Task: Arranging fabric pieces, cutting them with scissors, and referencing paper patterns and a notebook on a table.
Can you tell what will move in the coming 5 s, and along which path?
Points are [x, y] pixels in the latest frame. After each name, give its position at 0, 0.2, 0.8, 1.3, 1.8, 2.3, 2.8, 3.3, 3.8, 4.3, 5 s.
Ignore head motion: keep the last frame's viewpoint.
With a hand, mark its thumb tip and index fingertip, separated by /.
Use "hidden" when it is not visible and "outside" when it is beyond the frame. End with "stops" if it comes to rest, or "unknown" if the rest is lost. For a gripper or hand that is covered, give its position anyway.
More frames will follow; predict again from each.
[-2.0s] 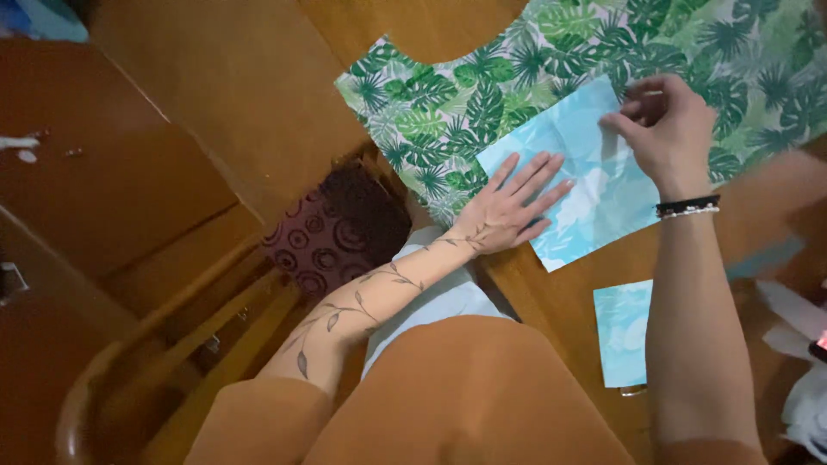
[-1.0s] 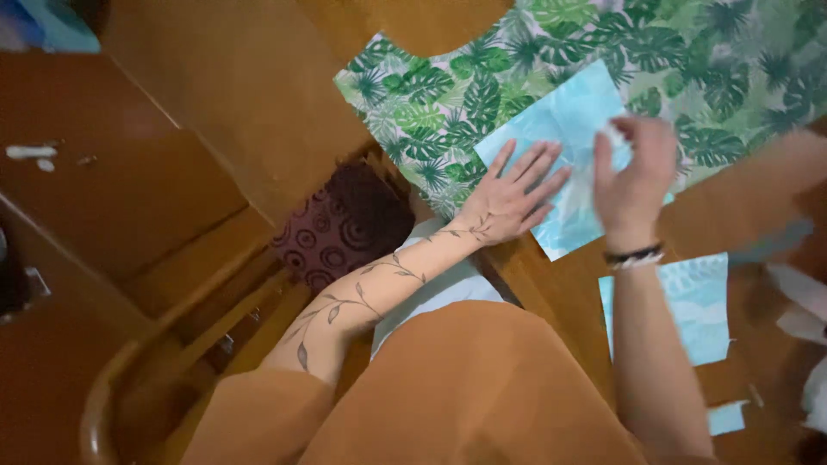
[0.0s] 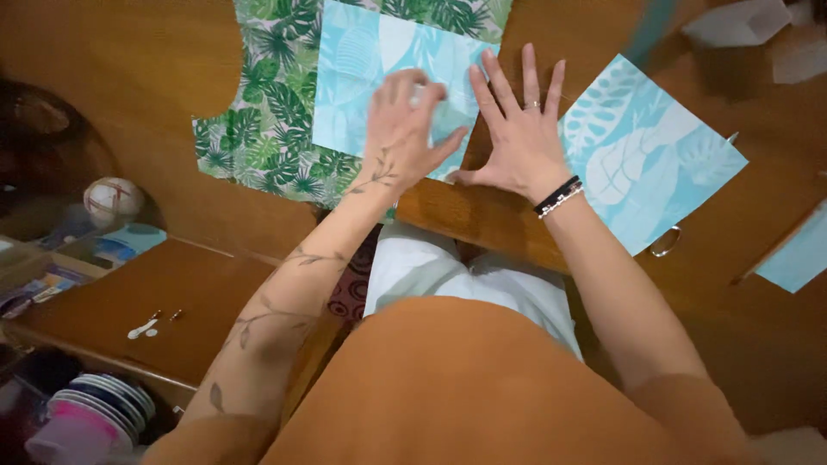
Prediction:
light blue leaf-print fabric square: [402, 88] [407, 88] [407, 92] [404, 91] [382, 80] [370, 84] [379, 85] [385, 87] [385, 85] [385, 83] [364, 87]
light blue fabric square with large white leaves: [646, 154] [646, 154] [646, 154] [646, 154] [646, 154] [646, 154] [646, 154] [646, 154] [626, 159] [634, 152] outside
left hand: [464, 127]/[441, 98] [476, 111]/[471, 97] [481, 114]/[485, 67] [477, 114]/[484, 59] [434, 102]/[430, 48] [412, 85]/[380, 30] [374, 86]/[357, 25] [407, 83]/[366, 21] [423, 113]/[397, 54] [389, 50]/[379, 12] outside
right hand: [445, 180]/[470, 68] [455, 179]/[473, 63] [500, 119]/[524, 69] [505, 81]/[500, 52] [458, 114]/[465, 61] [424, 55]/[427, 16] [429, 41]/[439, 20] [427, 42]/[439, 16] [642, 144]/[695, 101] [672, 172]/[701, 159] outside

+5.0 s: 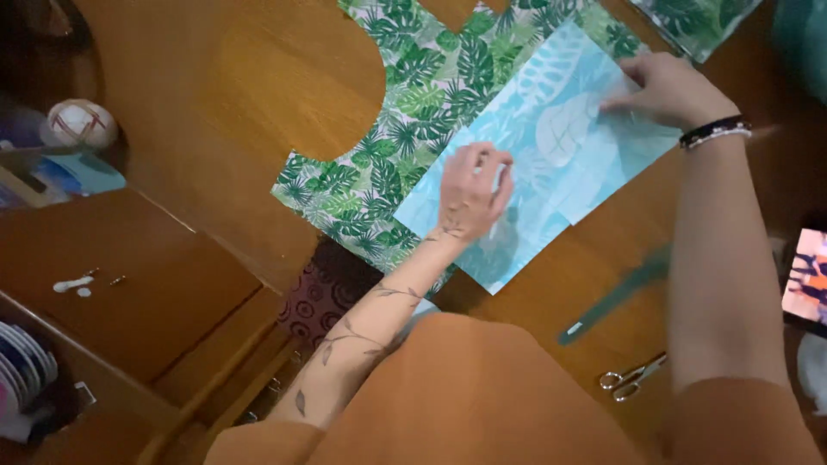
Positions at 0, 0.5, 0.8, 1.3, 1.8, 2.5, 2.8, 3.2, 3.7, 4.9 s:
light blue leaf-print fabric square: [481, 222] [488, 202] [488, 204] [493, 204] [501, 209] [509, 212] [506, 212] [507, 212] [505, 214] [491, 220]
light blue fabric square with large white leaves: [578, 123] [572, 111] [572, 114] [559, 116] [572, 113] [597, 116] [599, 117] [599, 117] [599, 117] [563, 114]
left hand: [508, 167]/[509, 162] [532, 178]/[539, 160] [534, 181]/[547, 153] [541, 186]/[555, 156] [543, 188]/[559, 161] [548, 188]/[563, 161] [546, 187]/[560, 160] [546, 187]/[561, 160] [546, 190]/[559, 161] [475, 210]/[476, 186]
right hand: [600, 106]/[621, 96] [600, 92]/[618, 81] [597, 90]/[621, 81] [595, 95]/[625, 67] [605, 83]/[643, 71] [609, 165]/[654, 122] [603, 166]/[667, 113] [600, 166]/[662, 111] [671, 142]/[697, 121] [613, 116]/[642, 104]

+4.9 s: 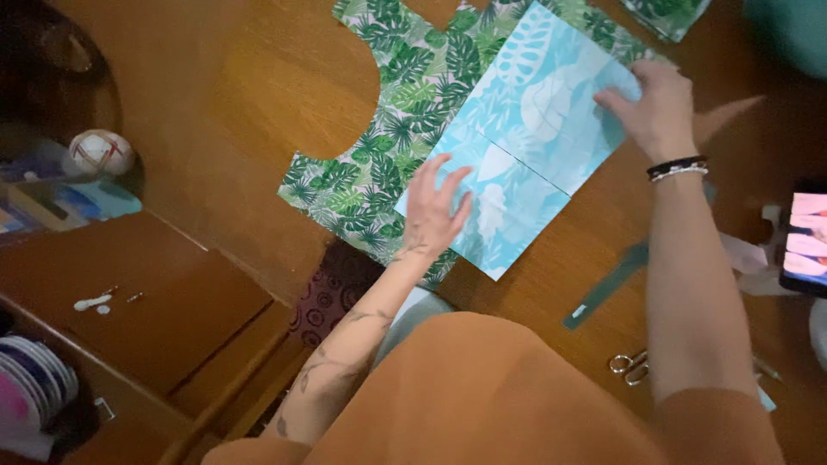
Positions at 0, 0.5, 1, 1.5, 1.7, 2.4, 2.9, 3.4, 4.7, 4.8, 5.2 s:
light blue leaf-print fabric square: [485, 200] [478, 207] [473, 212] [606, 309] hidden hidden hidden hidden hidden hidden hidden
light blue fabric square with large white leaves: [548, 98] [491, 207] [475, 198] [612, 295] stops
green tropical-print fabric panel: [463, 110] [463, 110] [463, 110] [471, 142] [476, 142] [491, 140] [495, 134] [499, 143] [496, 139] stops
left hand: [469, 193]/[468, 169] [414, 209]/[414, 191] [381, 222]/[379, 206] [393, 181]/[397, 171] [416, 163]/[418, 153] [462, 122]/[475, 94] [471, 168]/[504, 127] stops
right hand: [595, 95]/[622, 82] [538, 209]/[560, 194] [510, 206]/[536, 180] [657, 333]/[671, 328] [644, 311]/[669, 305] [506, 188]/[516, 177] [542, 182]/[568, 176] [567, 187]/[580, 194] [569, 184]/[585, 191] [570, 185]/[586, 191] [576, 184]/[602, 185]

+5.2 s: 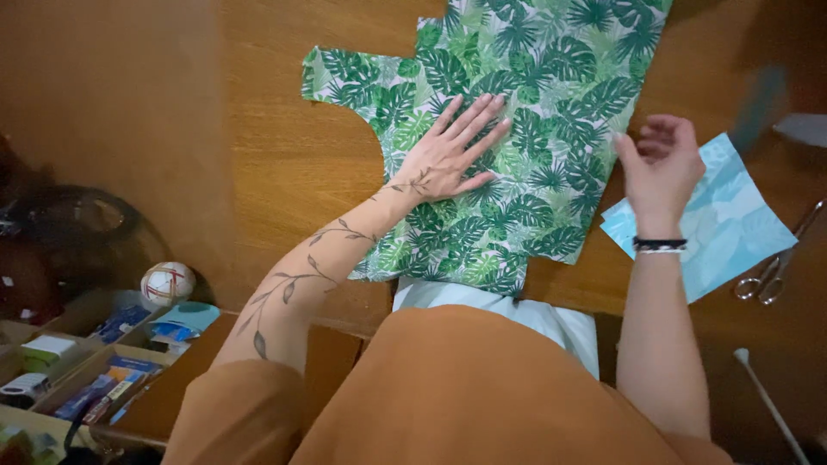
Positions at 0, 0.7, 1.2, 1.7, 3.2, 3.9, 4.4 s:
green tropical-print fabric panel: [504, 127] [502, 138] [494, 146] stops
translucent plastic pin box: [804, 129] [804, 129] [804, 129] [804, 129] [679, 142] [497, 110] [504, 105]
left hand: [500, 177]/[511, 120] [497, 227]/[514, 126] [490, 238]/[519, 133] [484, 235]/[515, 132] [490, 173]/[519, 128] [478, 173]/[496, 136] [478, 169]/[509, 129]
right hand: [615, 136]/[645, 125] [542, 230]/[569, 175] [543, 197]/[585, 153] [542, 121]/[595, 82] [704, 178]/[717, 156] [532, 131]/[527, 117] [546, 139]/[538, 120]

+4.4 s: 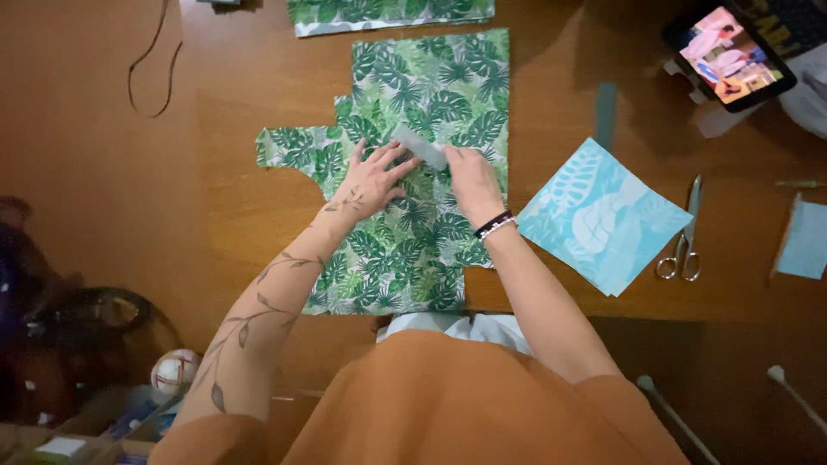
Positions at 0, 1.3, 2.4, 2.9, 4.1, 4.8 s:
translucent plastic pin box: [420, 146] [585, 89] hidden hidden hidden hidden
left hand: [404, 195]/[419, 160] [405, 196]/[416, 150] [388, 167]/[400, 127] [381, 173]/[386, 137] [382, 180]/[381, 145] [382, 181]/[382, 140]
right hand: [455, 164]/[444, 151] [577, 106]/[602, 100] [389, 165]/[391, 164] [390, 169]/[393, 167] [389, 161]/[390, 162] [392, 154]/[402, 166]

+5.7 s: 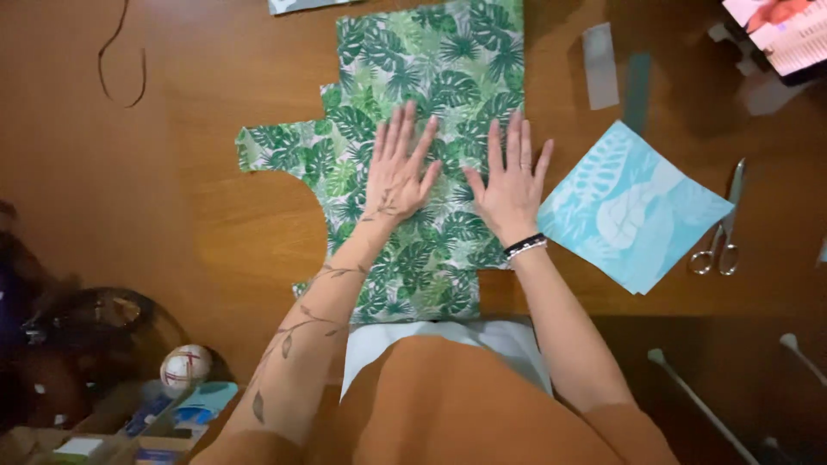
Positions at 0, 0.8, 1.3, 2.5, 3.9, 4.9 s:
light blue fabric square with large white leaves: [633, 207] [625, 194] [612, 216] [469, 97] [456, 108] [456, 105]
left hand: [444, 160]/[436, 116] [531, 206]/[525, 168] [581, 249]/[573, 196] [454, 143]/[422, 108] [457, 146]/[427, 111] [464, 148]/[426, 109]
right hand: [464, 162]/[492, 120] [676, 162]/[686, 151] [679, 217]/[665, 216] [514, 74]/[526, 58] [516, 154]/[509, 62] [512, 160]/[508, 54]

